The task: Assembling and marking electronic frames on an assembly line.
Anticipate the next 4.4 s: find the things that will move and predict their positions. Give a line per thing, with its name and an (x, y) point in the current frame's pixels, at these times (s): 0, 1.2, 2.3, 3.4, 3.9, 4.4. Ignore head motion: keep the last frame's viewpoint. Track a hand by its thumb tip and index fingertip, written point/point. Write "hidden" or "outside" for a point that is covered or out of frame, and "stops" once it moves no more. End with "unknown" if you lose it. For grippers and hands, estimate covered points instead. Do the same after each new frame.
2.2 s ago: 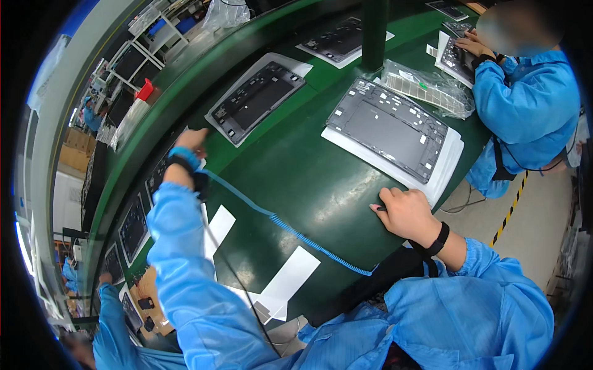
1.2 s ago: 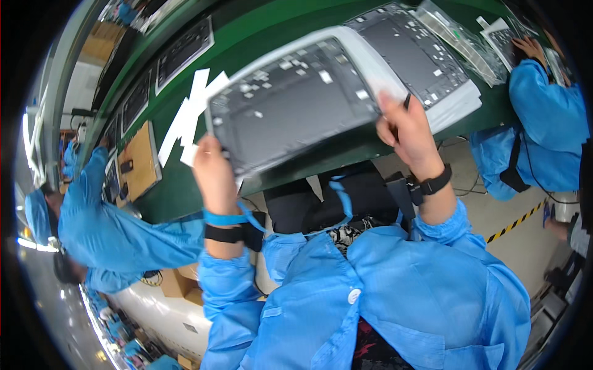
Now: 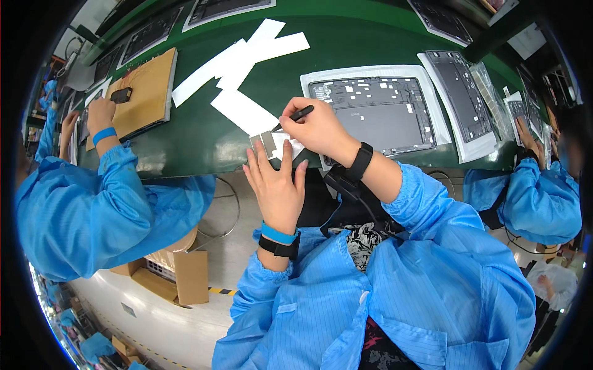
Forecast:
black tweezers: (294, 117) (350, 99) (307, 121) (362, 108) (360, 131) (377, 116)
left hand: (302, 163)/(287, 143) (321, 144)/(309, 127) (312, 167)/(291, 142) (310, 163)/(289, 137) (322, 160)/(310, 141) (350, 165)/(325, 138)
right hand: (283, 121)/(286, 122) (338, 95)/(342, 94) (289, 124)/(295, 126) (346, 103)/(340, 98) (347, 130)/(346, 128) (368, 107)/(368, 108)

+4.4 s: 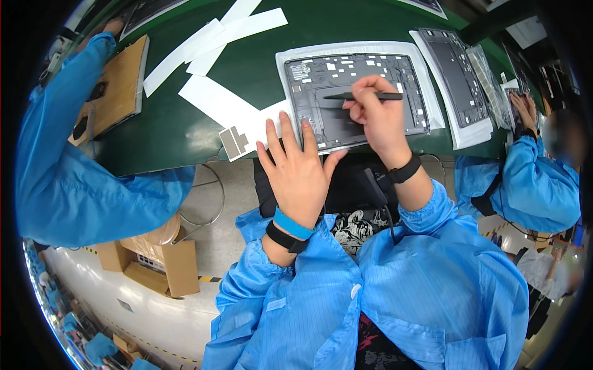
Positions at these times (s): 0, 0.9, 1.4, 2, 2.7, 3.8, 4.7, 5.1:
black tweezers: (363, 96) (330, 82) (444, 102) (441, 107) (440, 113) (427, 115) (423, 133) (422, 111)
gray tablet frame on white sheet: (357, 100) (357, 100) (357, 100) (357, 100) (357, 100) outside outside outside
left hand: (333, 150)/(305, 121) (292, 154)/(267, 126) (411, 136)/(406, 110) unknown
right hand: (353, 87)/(353, 87) (315, 79)/(312, 68) (436, 99)/(436, 95) (430, 105)/(434, 102) (431, 107)/(433, 105) (417, 120)/(421, 107) (415, 142)/(414, 124) (416, 118)/(419, 106)

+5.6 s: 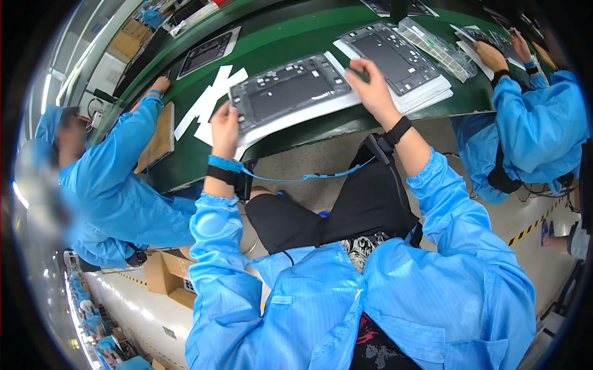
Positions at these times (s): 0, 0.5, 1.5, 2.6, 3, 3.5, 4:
black tweezers: (359, 74) (349, 98) (363, 82) (242, 138) (265, 94) stops
gray tablet frame on white sheet: (289, 92) (290, 99) (290, 106) stops
left hand: (234, 107)/(233, 99) (333, 181)/(335, 182) (314, 163)/(313, 154) (259, 167)/(245, 153) (251, 154)/(237, 141) (258, 129)/(245, 116) (260, 127)/(246, 112)
right hand: (347, 73)/(352, 62) (348, 101)/(340, 88) (356, 93)/(353, 78) (233, 140)/(237, 139) (257, 91)/(257, 92) (259, 94)/(260, 97) (258, 95)/(262, 99)

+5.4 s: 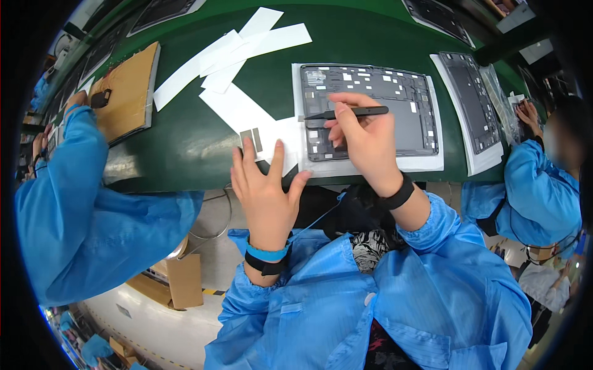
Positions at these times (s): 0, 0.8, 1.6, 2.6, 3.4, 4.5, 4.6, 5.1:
black tweezers: (347, 114) (353, 130) (372, 118) (296, 141) (456, 126) (449, 118) (450, 117) (438, 132)
gray tablet frame on white sheet: (369, 113) (369, 113) (369, 113) (369, 113) (369, 113) (369, 113) (369, 113) (382, 111)
left hand: (303, 170)/(279, 144) (318, 160)/(305, 134) (328, 169)/(305, 138) (301, 185)/(281, 152) (424, 158)/(424, 133) (427, 154)/(426, 129) (427, 152)/(425, 127) (286, 116)/(271, 119)
right hand: (334, 109)/(324, 103) (344, 127)/(337, 126) (360, 113)/(352, 116) (286, 139)/(281, 138) (452, 121)/(443, 118) (445, 120)/(439, 116) (451, 113)/(444, 109) (430, 140)/(432, 129)

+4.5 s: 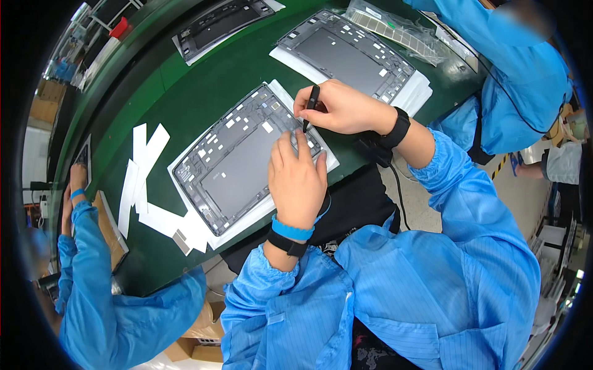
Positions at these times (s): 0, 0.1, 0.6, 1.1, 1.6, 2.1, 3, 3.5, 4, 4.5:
black tweezers: (310, 107) (309, 106) (313, 127) (324, 128) (323, 128) (318, 131) (330, 108) (329, 135) (231, 201) (200, 221)
gray tablet frame on white sheet: (246, 157) (246, 157) (234, 162) (133, 88) (127, 103) (71, 219) stops
gray tablet frame on white sheet: (223, 26) (223, 26) (223, 26) (223, 26) (223, 26) (192, 38) (170, 69) (226, 175) stops
left hand: (318, 155)/(298, 133) (317, 152)/(298, 132) (190, 204)/(185, 211) (82, 131)/(83, 131) (99, 123)/(95, 128) (159, 81)/(158, 83) (116, 130)/(122, 122) (208, 221)/(194, 211) (223, 241)/(202, 229) (226, 241)/(207, 230)
right hand: (304, 115)/(301, 113) (302, 104)/(299, 103) (311, 140)/(304, 130) (318, 138)/(314, 132) (319, 138)/(312, 131) (313, 143)/(308, 135) (314, 98)/(304, 94) (311, 139)/(310, 119) (222, 201)/(216, 193) (194, 228)/(193, 222)

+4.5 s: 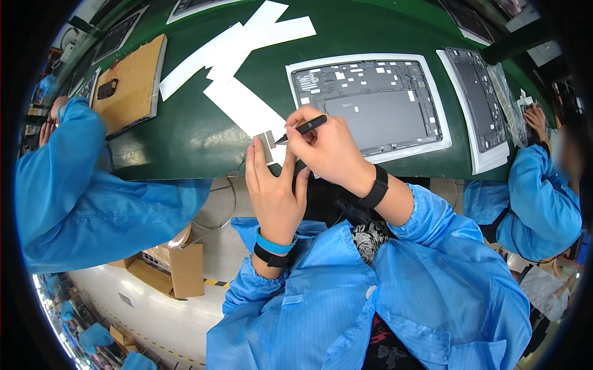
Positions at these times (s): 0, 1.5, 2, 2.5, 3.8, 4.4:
black tweezers: (302, 129) (347, 130) (360, 112) (298, 123) (336, 88) (365, 78)
left hand: (302, 169)/(292, 144) (309, 166)/(300, 141) (320, 166)/(299, 132) (316, 176)/(292, 149) (306, 131)/(290, 109) (311, 133)/(290, 104)
right hand: (290, 132)/(289, 127) (337, 131)/(330, 132) (347, 109)/(339, 113) (288, 127)/(287, 129) (324, 88)/(320, 89) (352, 75)/(345, 80)

